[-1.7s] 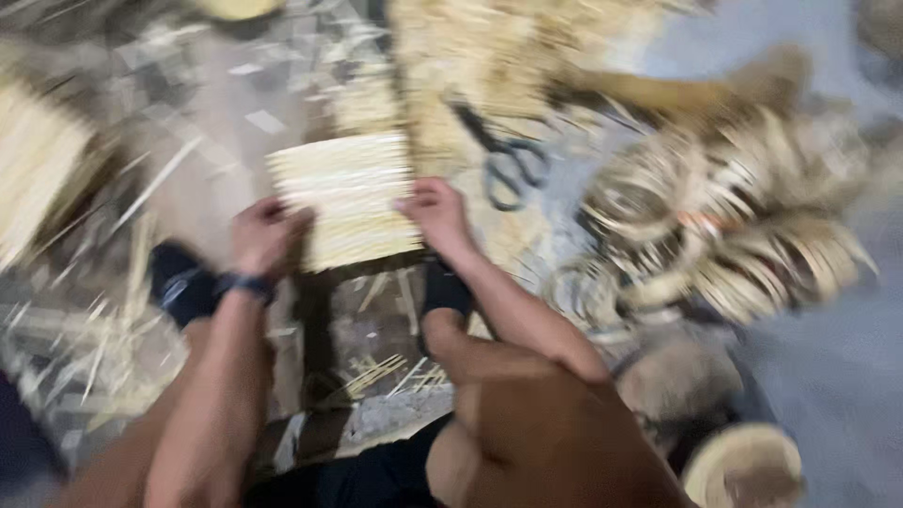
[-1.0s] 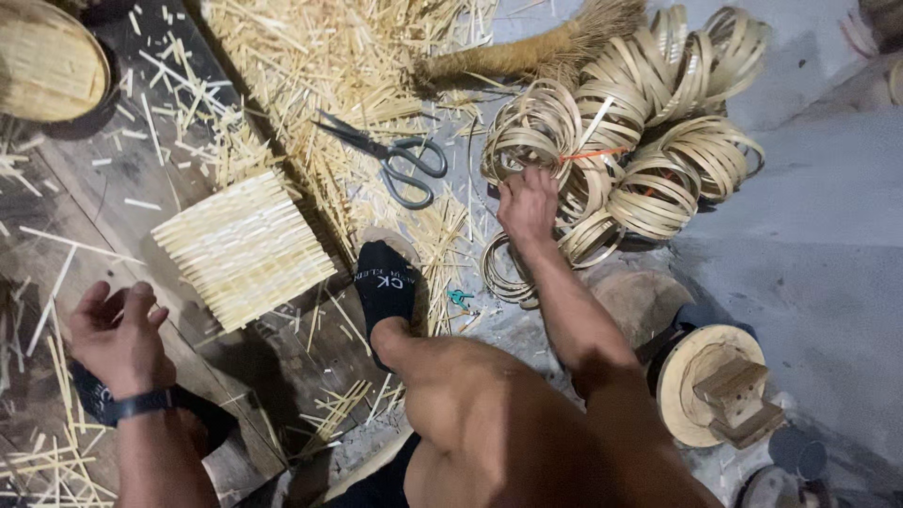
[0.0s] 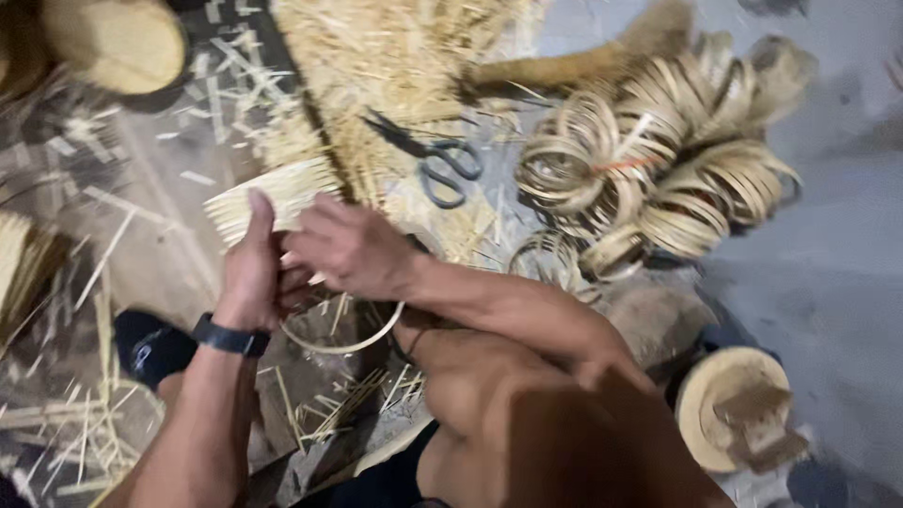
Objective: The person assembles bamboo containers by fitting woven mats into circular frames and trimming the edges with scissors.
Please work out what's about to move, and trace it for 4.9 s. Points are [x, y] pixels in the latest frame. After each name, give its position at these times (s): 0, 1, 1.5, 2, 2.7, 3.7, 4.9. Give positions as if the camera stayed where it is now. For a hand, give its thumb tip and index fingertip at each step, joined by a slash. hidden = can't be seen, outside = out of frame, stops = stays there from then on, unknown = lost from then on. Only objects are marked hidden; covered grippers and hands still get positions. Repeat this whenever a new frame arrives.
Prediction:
woven bamboo mat: [278, 200] [278, 200] [278, 200] [278, 200] [278, 200] [303, 227] [305, 219]
bamboo ring: [343, 303] [330, 236] [286, 227] [289, 231] [294, 226] [320, 220] [321, 225]
left hand: [269, 197]/[293, 252] [249, 199]/[251, 230] [204, 222]/[197, 220] [240, 237]/[234, 234] [245, 236]/[238, 234] [294, 201]/[288, 189] [294, 189]/[297, 179]
right hand: [301, 259]/[293, 247] [358, 178]/[344, 195] [331, 193]/[330, 181] [327, 205]/[331, 196] [331, 202]/[338, 199] [351, 242]/[354, 252] [329, 260]/[335, 269]

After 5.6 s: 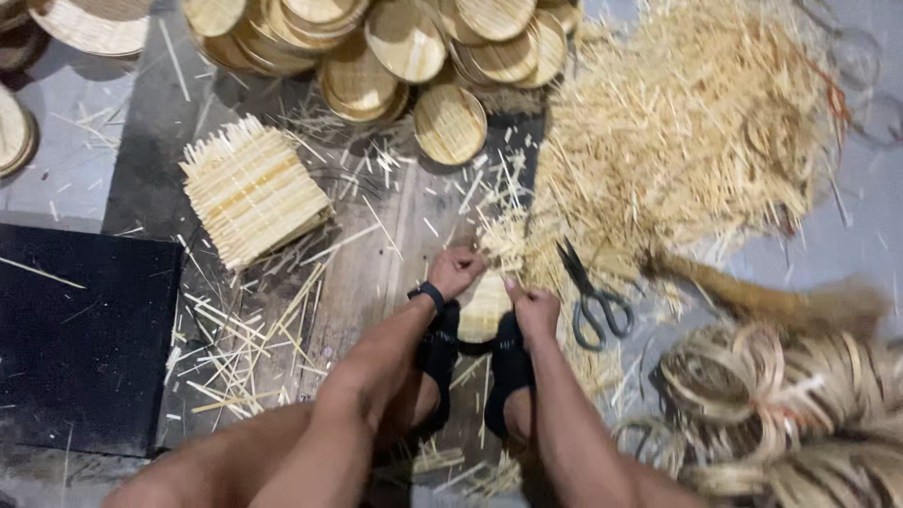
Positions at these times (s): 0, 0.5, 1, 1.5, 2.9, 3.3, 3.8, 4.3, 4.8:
woven bamboo mat: [487, 296] [490, 303] [495, 274] [503, 272] [504, 277] stops
bamboo ring: [483, 308] [488, 299] [493, 290] [498, 280] stops
large metal scissors: [591, 296] [591, 296] [589, 311] [546, 302] [555, 289] [556, 290] [548, 283] [547, 285] [562, 284]
round wooden mold with handle: hidden [486, 287] [479, 276] [499, 283] [505, 287] [499, 283] [504, 287] [502, 285] [497, 282]
left hand: [488, 267]/[483, 264] [470, 313]/[477, 306] [493, 296]/[486, 265] [510, 299]/[487, 257] [494, 303]/[516, 270] [511, 311]/[491, 262] [497, 314]/[512, 260] [488, 309]/[505, 271] [489, 309]/[511, 283]
right hand: [511, 284]/[519, 299] [651, 338]/[661, 329] [594, 345]/[608, 327] [546, 316]/[568, 302] [566, 307]/[583, 302] [560, 309]/[573, 300] [557, 301]/[573, 286] [557, 303]/[572, 294] [570, 306]/[580, 307]

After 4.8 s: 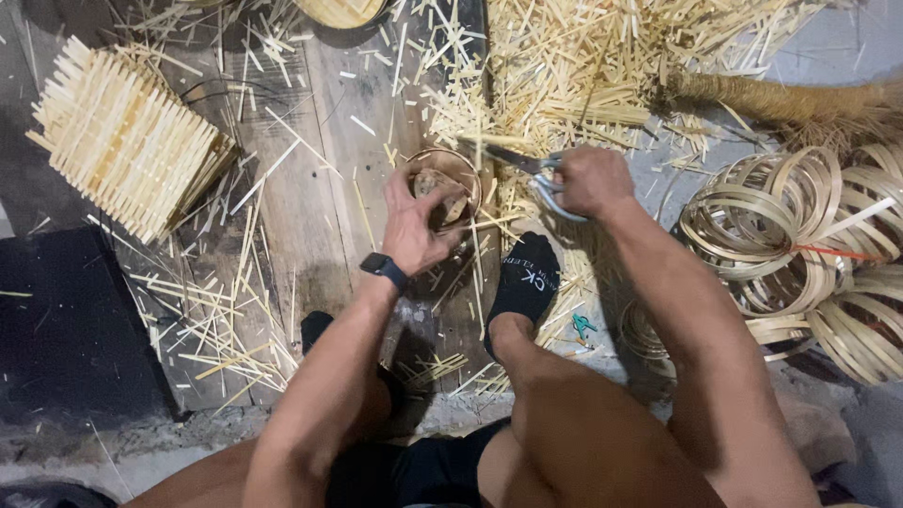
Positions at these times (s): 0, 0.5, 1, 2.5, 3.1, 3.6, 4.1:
woven bamboo mat: [444, 189] [444, 195] [445, 201] [437, 226] [461, 201] outside hidden
bamboo ring: [442, 190] [441, 197] [443, 203] [436, 225] [461, 201] outside hidden
large metal scissors: [533, 167] [537, 175] [553, 164] [589, 150] stops
round wooden mold with handle: [442, 193] [442, 201] [441, 200] [434, 223] [475, 220] [489, 219] [436, 194]
left hand: [439, 229]/[459, 191] [456, 235]/[440, 182] [436, 223]/[432, 179] [413, 239]/[420, 232] [443, 199]/[443, 179] outside [410, 176]/[413, 172]
right hand: [549, 188]/[563, 186] [551, 192]/[564, 183] [558, 192]/[580, 184] [466, 229]/[468, 241] [465, 231]/[469, 215] [504, 228]/[492, 216] [490, 185]/[468, 174]

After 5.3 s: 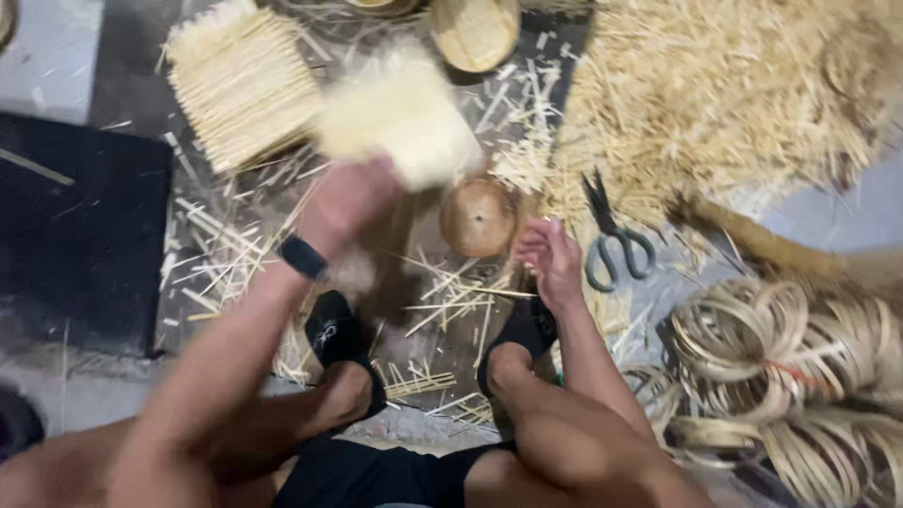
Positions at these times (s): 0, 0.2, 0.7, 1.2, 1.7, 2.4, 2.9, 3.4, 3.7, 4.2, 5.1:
woven bamboo mat: [398, 120] [491, 223] [488, 223] [488, 211] stops
bamboo ring: hidden hidden hidden hidden hidden [776, 361] [672, 345] [742, 351] [632, 337] [555, 346] [547, 283]
tied bundle of bamboo rings: [783, 384] [783, 384] [783, 384] [783, 384] [842, 386] [802, 364] [837, 366] stops
left hand: [372, 190]/[384, 172] [463, 273]/[483, 254] [448, 220]/[439, 212] [396, 195]/[370, 177] [391, 197]/[378, 182] [442, 221]/[436, 208] [639, 296]/[638, 298] [648, 296]/[645, 297] [636, 267]/[641, 277] [581, 225]/[566, 279] [537, 208]/[517, 227]
right hand: [555, 226]/[532, 226] [526, 234]/[530, 232] [516, 246]/[520, 246] [712, 349]/[722, 347] [764, 342]/[789, 341] [787, 396]/[802, 406] [724, 371]/[734, 364] [821, 420]/[823, 415] [625, 379]/[627, 370] [573, 301]/[585, 295] [616, 253]/[575, 260]

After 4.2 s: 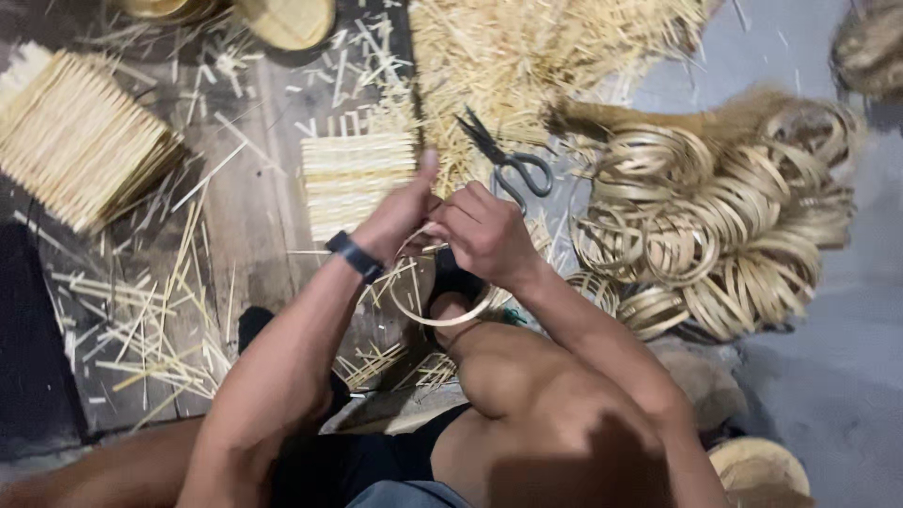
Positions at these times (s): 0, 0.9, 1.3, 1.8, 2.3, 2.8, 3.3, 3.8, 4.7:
woven bamboo mat: [356, 183] [356, 183] [356, 183] [356, 183] [356, 183] [356, 183] [356, 183] [393, 170] [373, 181]
bamboo ring: [442, 278] [419, 224] [386, 199] [357, 185] [354, 175] [369, 176] [359, 177] [388, 191] [369, 193]
left hand: [428, 159]/[436, 214] [382, 156]/[370, 181] [331, 142]/[339, 158] [313, 181]/[307, 172] [310, 172]/[301, 170] [324, 174]/[315, 172] [321, 174]/[314, 172] [374, 140]/[377, 136] [363, 158]/[354, 147]
right hand: [437, 229]/[443, 219] [467, 172]/[437, 194] [440, 184]/[437, 181] [394, 177]/[399, 167] [393, 166]/[398, 157] [410, 166]/[408, 164] [396, 158]/[403, 155] [374, 212]/[377, 230] [399, 165]/[424, 182]

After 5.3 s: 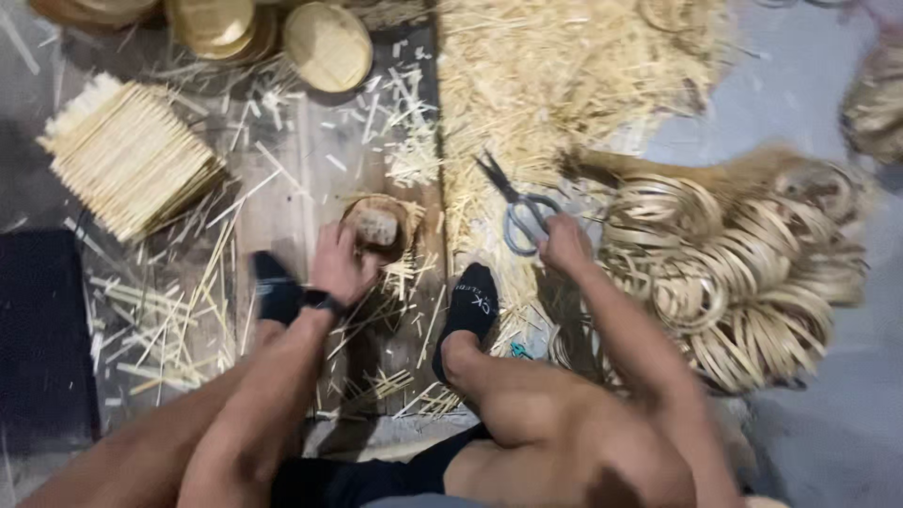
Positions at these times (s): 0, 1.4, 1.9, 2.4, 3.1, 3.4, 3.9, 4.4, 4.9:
large metal scissors: [518, 205] [462, 225] [468, 224] [471, 221] [453, 225] [448, 223] [451, 223] [465, 219] [462, 229]
round wooden mold with handle: [377, 227] [401, 224] [401, 222] [397, 224] [391, 225] [391, 220] [399, 228] stops
woven bamboo mat: [395, 240] [390, 206] [386, 207] [385, 208] [385, 209] [389, 204] [396, 215] [393, 221] [396, 224]
bamboo ring: [377, 229] hidden [392, 223] [389, 225] [386, 224] [389, 223] [395, 230] stops
left hand: [375, 257]/[366, 238] [409, 245]/[390, 198] [403, 243]/[391, 200] [408, 247]/[405, 210] [403, 244]/[385, 204] [399, 244]/[392, 206] [391, 252]/[395, 204] [405, 258]/[410, 215] [387, 250]/[417, 235]
right hand: [537, 238]/[547, 224] [471, 233]/[490, 221] [479, 232]/[489, 216] [475, 231]/[494, 214] [460, 228]/[474, 216] [458, 229]/[474, 212] [465, 226]/[484, 214] [479, 224]/[494, 223] [485, 232]/[495, 227]

